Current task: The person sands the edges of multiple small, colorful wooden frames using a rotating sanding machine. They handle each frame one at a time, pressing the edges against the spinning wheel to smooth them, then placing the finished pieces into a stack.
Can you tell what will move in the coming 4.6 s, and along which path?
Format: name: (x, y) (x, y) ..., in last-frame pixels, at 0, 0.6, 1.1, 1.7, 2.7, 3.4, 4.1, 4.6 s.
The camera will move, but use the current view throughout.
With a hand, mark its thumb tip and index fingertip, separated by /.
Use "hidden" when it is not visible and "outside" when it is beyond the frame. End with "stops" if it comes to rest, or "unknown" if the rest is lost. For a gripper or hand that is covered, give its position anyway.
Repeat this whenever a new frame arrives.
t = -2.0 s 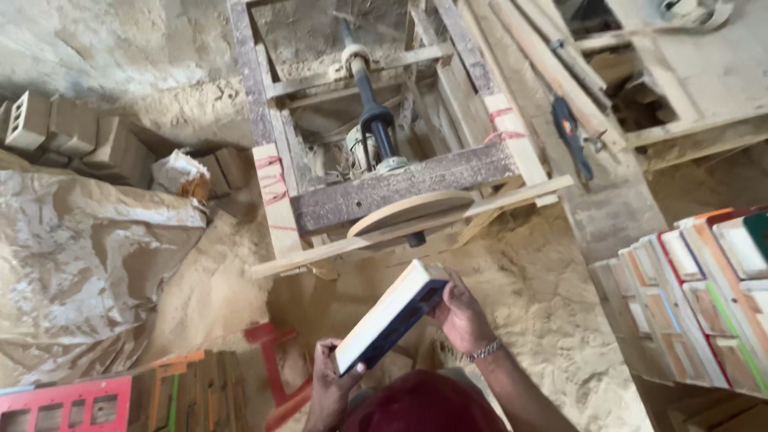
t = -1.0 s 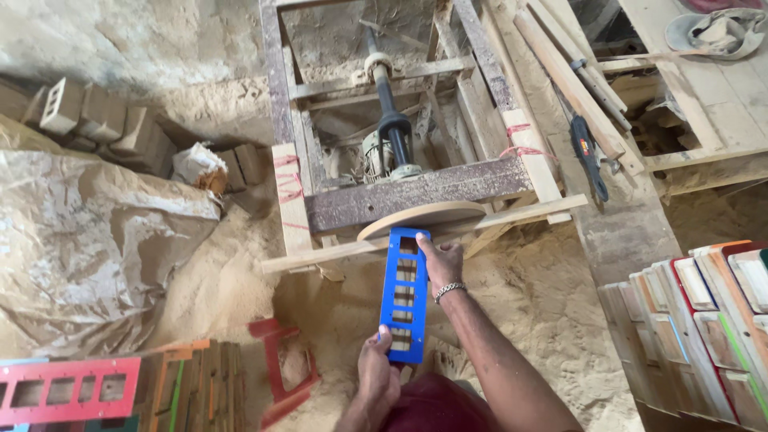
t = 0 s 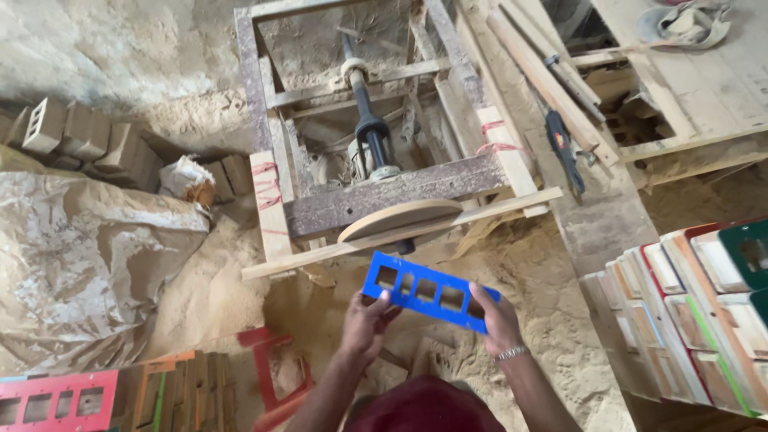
blue-faced wooden frame with cutouts: (430, 292) (425, 261) (426, 254) (418, 303) (389, 291) (372, 283) (421, 301) (377, 239)
left hand: (385, 291)/(379, 276) (384, 252)/(397, 248) (388, 243)/(396, 240) (401, 273)/(400, 262) (369, 322)/(387, 323) (332, 300)/(333, 297) (388, 342)/(386, 327) (346, 254)/(352, 252)
right hand: (474, 288)/(465, 289) (462, 248)/(461, 260) (465, 242)/(462, 253) (445, 314)/(436, 318) (402, 236)/(402, 252) (422, 258)/(408, 269) (490, 289)/(463, 277) (432, 225)/(413, 235)

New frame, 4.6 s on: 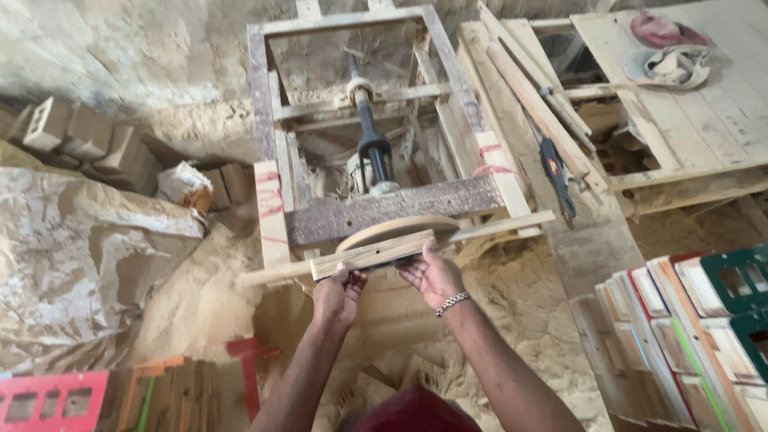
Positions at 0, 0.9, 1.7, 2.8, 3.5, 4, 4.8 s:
blue-faced wooden frame with cutouts: (373, 253) (387, 234) (448, 231) (764, 283) outside hidden hidden
red-faced wooden frame with cutouts: (41, 403) (41, 403) (41, 403) (41, 403) (41, 403) (41, 403) (67, 394)
left hand: (341, 267)/(348, 265) (359, 249)/(365, 252) (425, 235)/(429, 238) (541, 316)/(544, 322) (506, 328)/(511, 321) (335, 369)/(325, 341) (169, 392)/(125, 391)
right hand: (428, 242)/(408, 252) (441, 225)/(428, 234) (505, 217)/(484, 225) (734, 361)/(740, 322) outside (404, 349)/(402, 323) (398, 345)/(396, 328)

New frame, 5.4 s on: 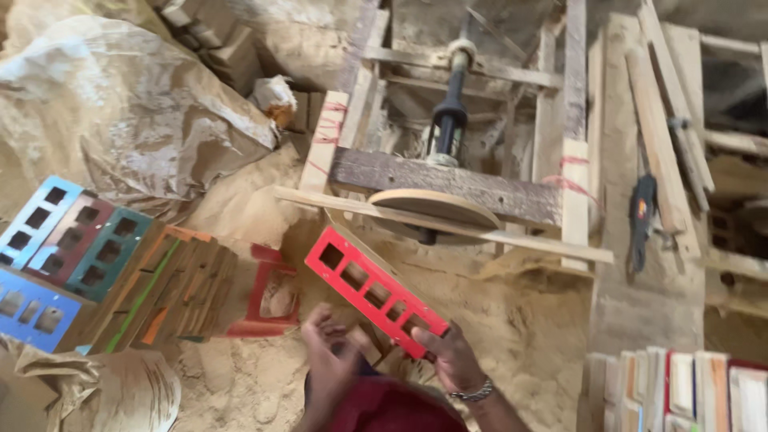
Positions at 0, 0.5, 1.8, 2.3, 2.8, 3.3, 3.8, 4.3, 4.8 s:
red-faced wooden frame with cutouts: (376, 292) (388, 257) (481, 243) (473, 311) (388, 280) (388, 258) (433, 263) (457, 267) (364, 263)
left hand: (360, 333)/(329, 306) (355, 261)/(355, 262) (452, 246)/(457, 258) (433, 321)/(413, 277) (389, 250)/(394, 255) (387, 234)/(392, 246) (432, 245)/(437, 249) (459, 243)/(461, 245) (334, 256)/(339, 250)
right hand: (416, 329)/(404, 314) (455, 276)/(434, 280) (547, 253)/(529, 277) (491, 309)/(507, 305) (413, 254)/(395, 261) (410, 233)/(392, 248) (459, 240)/(439, 254) (479, 247)/(464, 263) (418, 274)/(439, 271)

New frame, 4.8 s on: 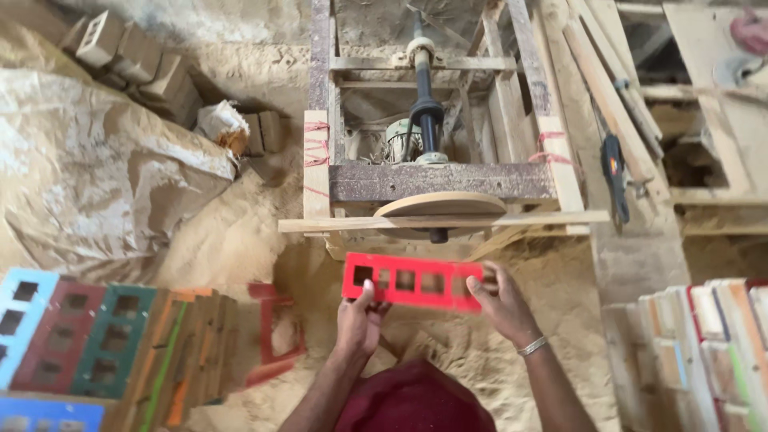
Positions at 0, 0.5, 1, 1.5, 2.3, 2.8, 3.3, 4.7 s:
red-faced wooden frame with cutouts: (414, 282) (373, 229) (429, 222) (501, 217) (447, 290) (434, 274) (485, 270) (470, 257)
left hand: (370, 283)/(370, 275) (342, 238)/(337, 229) (398, 236)/(391, 225) (471, 230)/(462, 219) (433, 260)/(444, 262) (418, 244)/(423, 253) (469, 243)/(469, 249) (428, 236)/(444, 241)
right hand: (469, 277)/(479, 264) (436, 222)/(421, 244) (497, 216)/(481, 237) (572, 209)/(554, 232) (460, 254)/(440, 258) (446, 231)/(434, 260) (499, 228)/(479, 246) (523, 253)/(506, 265)

